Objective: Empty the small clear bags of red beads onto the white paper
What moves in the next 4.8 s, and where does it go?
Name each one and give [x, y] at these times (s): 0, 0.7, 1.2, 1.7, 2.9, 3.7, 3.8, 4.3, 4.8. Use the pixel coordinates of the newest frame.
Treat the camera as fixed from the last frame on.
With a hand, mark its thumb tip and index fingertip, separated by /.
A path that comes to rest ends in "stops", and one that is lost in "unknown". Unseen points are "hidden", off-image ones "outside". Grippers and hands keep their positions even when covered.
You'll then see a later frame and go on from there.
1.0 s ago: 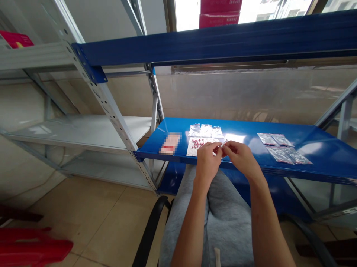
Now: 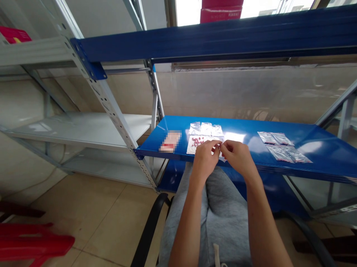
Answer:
small clear zip bag: [221, 151] [215, 148] [212, 149] [211, 149] [211, 131] [209, 131] [209, 131] [210, 132] [212, 131]
left hand: [218, 147]/[225, 143] [211, 146]/[214, 143] [208, 149]/[210, 144] [205, 148]/[208, 144] [202, 131]/[204, 128] [205, 135]/[206, 135] stops
right hand: [221, 146]/[223, 155] [224, 140]/[224, 144] [219, 147]/[218, 146] [220, 147]/[220, 146] [217, 131]/[219, 132] [212, 129]/[211, 131] [212, 130]/[210, 130] [213, 132]/[213, 130] [218, 128]/[218, 130]

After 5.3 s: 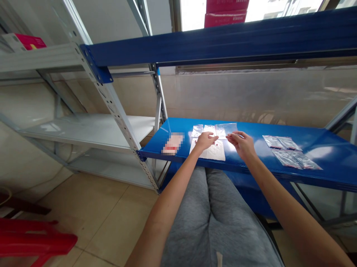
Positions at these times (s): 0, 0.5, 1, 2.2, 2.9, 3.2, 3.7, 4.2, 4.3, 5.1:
small clear zip bag: [272, 141] [272, 141] [272, 141] [254, 132] [220, 147] [221, 150] [241, 153] [237, 153] [235, 153] [233, 151]
left hand: [218, 137]/[214, 134] [220, 128]/[220, 128] [217, 128]/[217, 122] [260, 132]/[259, 133] [223, 150]/[224, 150] [221, 151]/[223, 149] [238, 153]/[240, 152] [234, 148]/[235, 145] [231, 148]/[231, 143] [234, 150]/[238, 143]
right hand: [230, 133]/[234, 134] [230, 133]/[233, 129] [229, 133]/[227, 131] unknown

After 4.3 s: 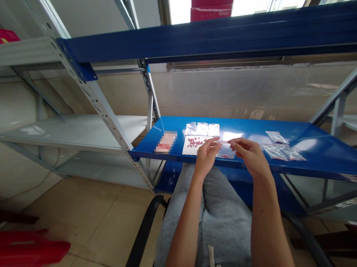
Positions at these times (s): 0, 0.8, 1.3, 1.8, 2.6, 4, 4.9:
small clear zip bag: [225, 149] [222, 147] [225, 150] [223, 148] [222, 152] [208, 150] [211, 151]
left hand: [221, 144]/[222, 139] [224, 146]/[228, 139] [223, 147]/[229, 145] [221, 149]/[227, 143] [215, 149]/[220, 150] [207, 150]/[206, 144] [204, 154]/[206, 147]
right hand: [230, 143]/[228, 143] [223, 140]/[222, 142] [223, 144]/[223, 150] [224, 145]/[224, 151] [224, 149]/[224, 155] [216, 147]/[213, 151] [218, 155]/[221, 154]

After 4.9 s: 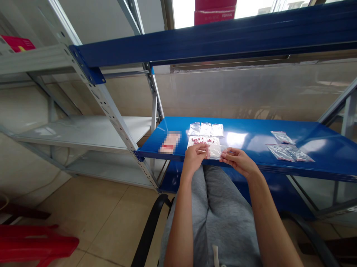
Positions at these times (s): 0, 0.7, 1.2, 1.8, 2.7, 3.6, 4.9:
small clear zip bag: [215, 151] [211, 128] [209, 130] [204, 131] [204, 132] [204, 131] [210, 130]
left hand: [208, 154]/[209, 147] [205, 132]/[207, 129] [204, 136]/[206, 136] [198, 137]/[200, 139] [199, 138]/[200, 140] [199, 138]/[200, 139] [204, 135]/[205, 136]
right hand: [222, 155]/[225, 154] [218, 127]/[219, 127] [215, 126]/[215, 129] [207, 126]/[208, 130] [207, 129]/[207, 131] [209, 127]/[206, 128] [213, 127]/[212, 128]

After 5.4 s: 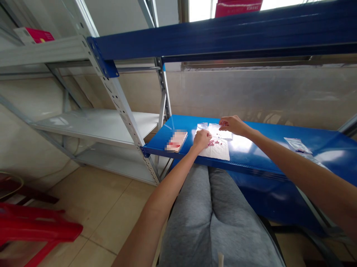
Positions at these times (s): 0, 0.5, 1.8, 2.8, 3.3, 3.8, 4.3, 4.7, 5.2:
small clear zip bag: [215, 131] [216, 131] [213, 129] [203, 125] stops
small clear zip bag: [301, 158] [301, 158] [301, 158] [301, 158] [307, 159] [295, 157] [299, 141] [261, 146] [257, 148]
left hand: [209, 137]/[211, 140] [210, 136]/[211, 140] [210, 130]/[208, 127] [204, 125]/[206, 123] [285, 161]/[286, 154] [273, 152]/[272, 148] [256, 149]/[263, 147] [242, 151]/[241, 145] [231, 146]/[233, 148]
right hand: [219, 129]/[219, 127] [221, 128]/[220, 129] [219, 132]/[223, 128] [231, 131]/[228, 131] [297, 167]/[296, 163] [279, 166]/[277, 167] [263, 137]/[259, 147] [239, 138]/[237, 150] [234, 142]/[232, 141]

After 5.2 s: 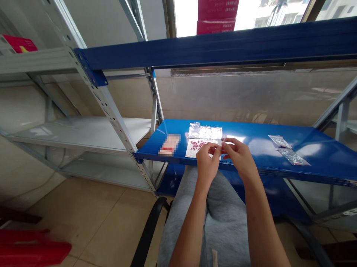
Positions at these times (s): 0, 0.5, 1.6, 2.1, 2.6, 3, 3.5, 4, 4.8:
small clear zip bag: [221, 148] [222, 147] [220, 145] [217, 151] [218, 150] [217, 151] [218, 151] [215, 137] [211, 139]
left hand: [220, 147]/[221, 148] [217, 148]/[220, 148] [213, 149]/[214, 147] [209, 153]/[219, 147] [209, 154]/[216, 143] [210, 156]/[216, 144] [209, 156]/[216, 144] [202, 141]/[204, 138] [207, 145]/[208, 143]
right hand: [221, 143]/[221, 142] [219, 148]/[219, 152] [223, 148]/[225, 156] [221, 149]/[225, 157] [222, 148]/[220, 148] [223, 150]/[222, 149] [222, 151]/[223, 151] [222, 134]/[225, 135] [216, 137]/[212, 138]

